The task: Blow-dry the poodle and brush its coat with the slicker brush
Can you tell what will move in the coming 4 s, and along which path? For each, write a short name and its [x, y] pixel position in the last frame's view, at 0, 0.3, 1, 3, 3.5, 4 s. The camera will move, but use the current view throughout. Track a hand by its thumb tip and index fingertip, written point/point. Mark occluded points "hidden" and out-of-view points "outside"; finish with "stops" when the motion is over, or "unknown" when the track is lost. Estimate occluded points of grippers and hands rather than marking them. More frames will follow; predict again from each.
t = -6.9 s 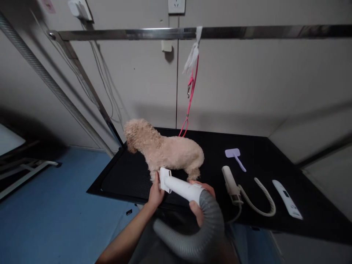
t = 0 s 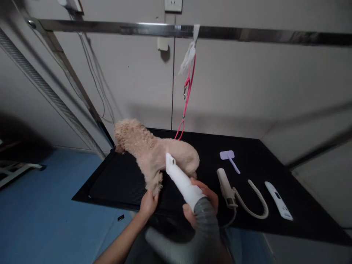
white blow-dryer nozzle with grey hose: [183, 183] [194, 180] [215, 174] [189, 171] [195, 171] [200, 172]
apricot poodle: hidden [158, 153] [165, 139] [187, 131] [187, 132] [190, 135]

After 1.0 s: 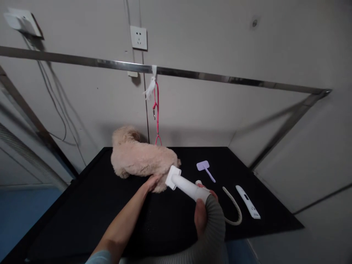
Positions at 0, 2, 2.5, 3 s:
white blow-dryer nozzle with grey hose: [189, 188] [163, 190] [171, 189] [177, 188]
apricot poodle: [140, 158] [163, 147] [163, 147] [165, 151]
left hand: [165, 174]/[165, 175] [147, 167]/[159, 173] [150, 169]/[158, 169] [156, 173]/[160, 175]
right hand: [199, 200]/[205, 190] [168, 200]/[176, 187] unknown

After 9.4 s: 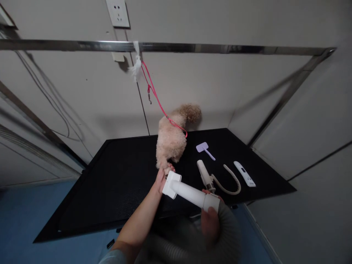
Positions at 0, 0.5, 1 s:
white blow-dryer nozzle with grey hose: [191, 194] [184, 195] [175, 196]

